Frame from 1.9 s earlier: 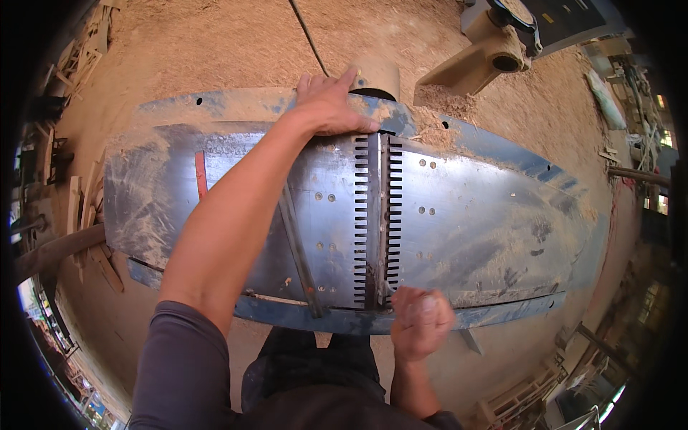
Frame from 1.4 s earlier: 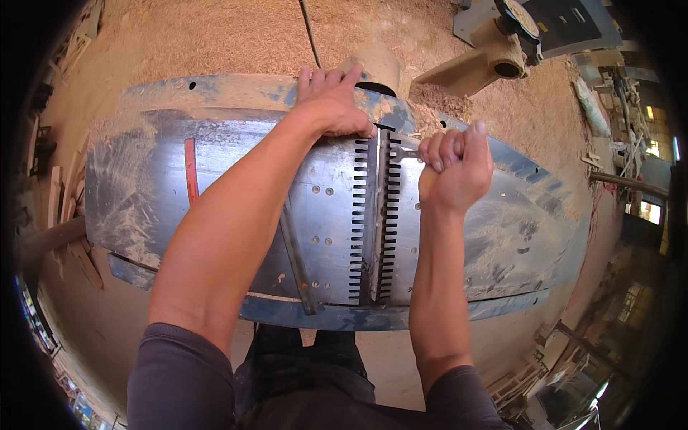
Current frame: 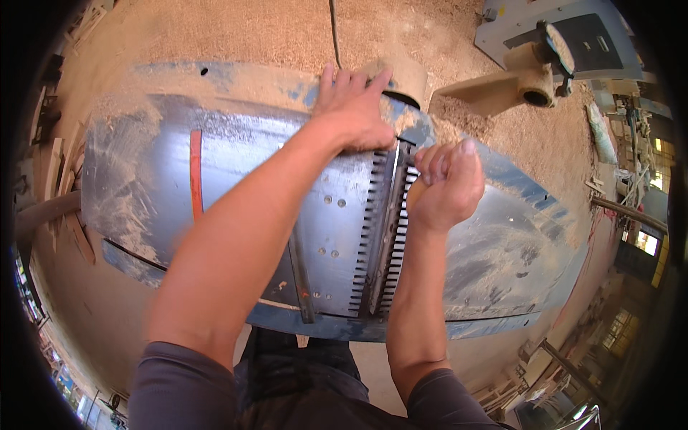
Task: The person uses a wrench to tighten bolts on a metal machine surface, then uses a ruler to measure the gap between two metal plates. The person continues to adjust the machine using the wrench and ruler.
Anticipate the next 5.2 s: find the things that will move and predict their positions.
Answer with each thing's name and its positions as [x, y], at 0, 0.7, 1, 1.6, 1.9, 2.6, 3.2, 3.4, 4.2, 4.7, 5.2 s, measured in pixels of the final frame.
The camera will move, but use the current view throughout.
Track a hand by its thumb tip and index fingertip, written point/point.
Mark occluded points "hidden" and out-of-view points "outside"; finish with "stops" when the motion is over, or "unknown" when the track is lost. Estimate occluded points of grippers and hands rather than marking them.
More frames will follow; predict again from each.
small steel open-end wrench: [413, 159] [412, 195] [411, 197] [409, 201] [406, 198] [418, 199] [402, 222] [405, 216] [409, 198] [405, 212] [403, 215]
right hand: [472, 142]/[448, 171] [462, 139]/[454, 175] [451, 183]/[438, 213] [467, 147]/[452, 181] [456, 143]/[449, 177] [477, 145]/[463, 181] [455, 242]/[431, 260] [469, 208]/[446, 233] [459, 137]/[445, 165] [466, 175]/[446, 209] [465, 191]/[443, 226]

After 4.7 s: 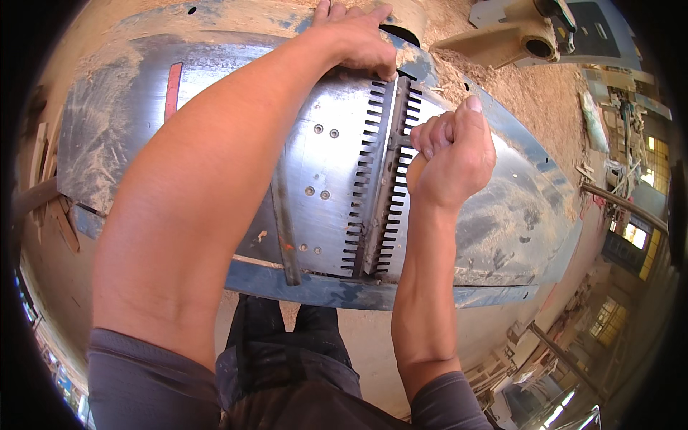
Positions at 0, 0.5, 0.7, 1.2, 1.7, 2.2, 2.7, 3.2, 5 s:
small steel open-end wrench: [409, 141] [407, 143] [403, 140] [404, 143] [427, 85] [418, 87] [417, 89] [419, 126] [409, 174]
right hand: [476, 99]/[456, 136] [477, 116]/[454, 154] [469, 106]/[450, 143] [465, 127]/[443, 160] [501, 74]/[480, 105] [484, 67]/[466, 99] [484, 69]/[461, 98] [493, 97]/[477, 132] [481, 144]/[465, 182]

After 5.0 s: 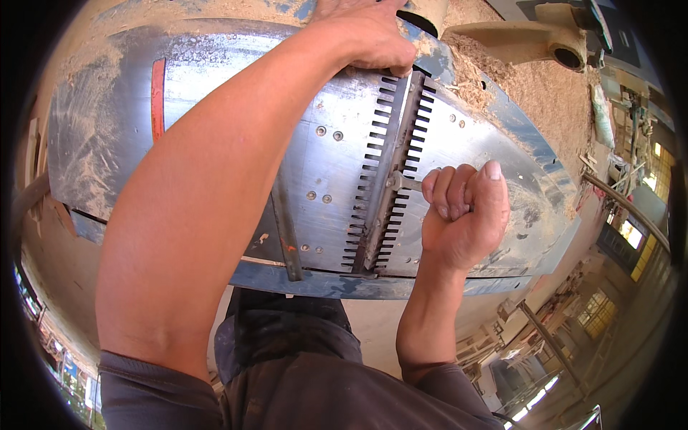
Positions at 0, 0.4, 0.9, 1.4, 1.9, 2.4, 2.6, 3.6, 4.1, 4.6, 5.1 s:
small steel open-end wrench: [416, 186] [400, 203] [417, 194] [412, 166] [401, 209] [416, 173] [413, 175] [409, 164] stops
right hand: [495, 164]/[473, 201] [446, 232]/[426, 255] [494, 174]/[477, 211] [463, 87]/[465, 129] [453, 249]/[434, 262] [486, 113]/[476, 156] [482, 122]/[471, 164] [466, 86]/[459, 122] [470, 92]/[461, 127] [464, 86]/[458, 130] [471, 93]/[461, 129]

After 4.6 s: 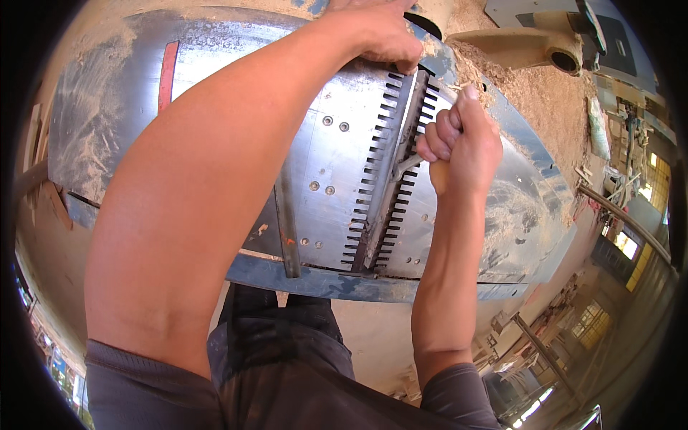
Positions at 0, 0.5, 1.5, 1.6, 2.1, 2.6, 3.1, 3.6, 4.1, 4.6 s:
small steel open-end wrench: [414, 160] [418, 159] [408, 198] [407, 199] [406, 201] [418, 169] [416, 172] [430, 165] [407, 227] [394, 236]
right hand: [469, 86]/[463, 127] [476, 92]/[466, 126] [465, 238]/[437, 256] [464, 240]/[435, 258] [455, 254]/[428, 267] [491, 115]/[474, 154] [491, 118]/[474, 158] [507, 124]/[487, 167] [481, 234]/[453, 260] [442, 279]/[418, 287]

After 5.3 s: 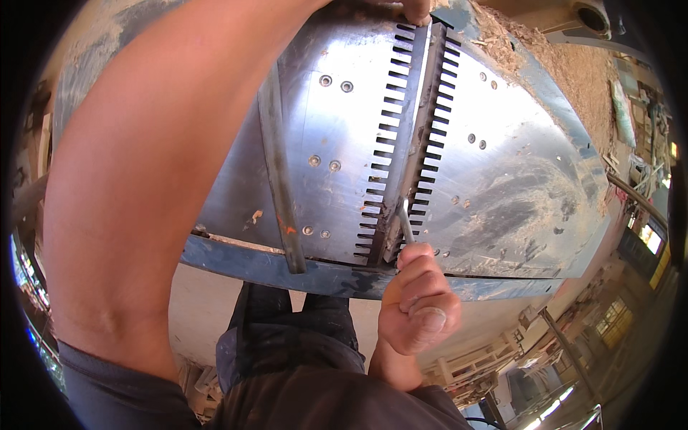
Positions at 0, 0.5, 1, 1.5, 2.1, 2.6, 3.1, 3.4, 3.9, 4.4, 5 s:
small steel open-end wrench: [407, 233] [421, 263] [407, 251] [403, 256] [457, 225] [496, 226] [432, 208] [420, 211] [407, 214] [419, 221] [421, 221]
right hand: [435, 316]/[416, 313] [484, 326]/[455, 331] [471, 248]/[461, 284] [459, 283]/[444, 306] [500, 244]/[519, 220] [523, 238]/[543, 221] [493, 236]/[508, 242] [469, 277]/[496, 252] [440, 300]/[470, 272] [457, 242]/[467, 273] [462, 253]/[469, 284]

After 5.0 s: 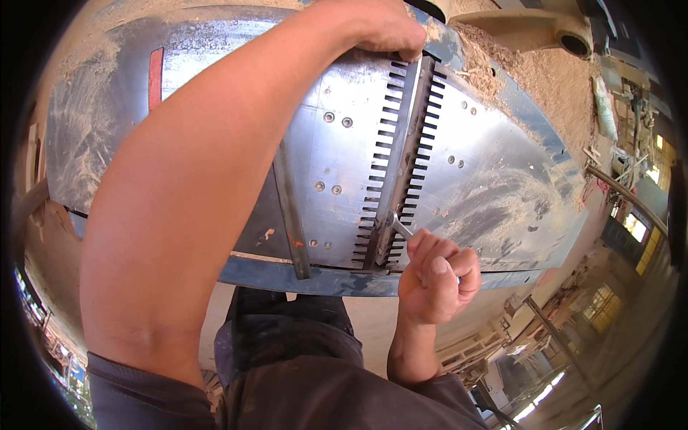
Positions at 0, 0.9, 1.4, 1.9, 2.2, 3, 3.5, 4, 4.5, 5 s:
small steel open-end wrench: [405, 232] [425, 157] [418, 149] [417, 157] [421, 153] [430, 123] [460, 90] [450, 56] [443, 59] [477, 52]
left hand: [406, 51]/outside [402, 48]/outside [405, 45]/outside [399, 39]/outside [400, 48]/outside [406, 41]/outside [401, 51]/outside [400, 53]/outside [394, 41]/outside [406, 57]/outside
right hand: [441, 259]/[448, 282] [465, 96]/[485, 124] [433, 74]/[457, 98] [442, 96]/[464, 114] [442, 91]/[467, 107] [465, 92]/[491, 121] [505, 63]/[528, 93] [482, 15]/[508, 34] [472, 20]/[499, 37] [507, 12]/[535, 33]

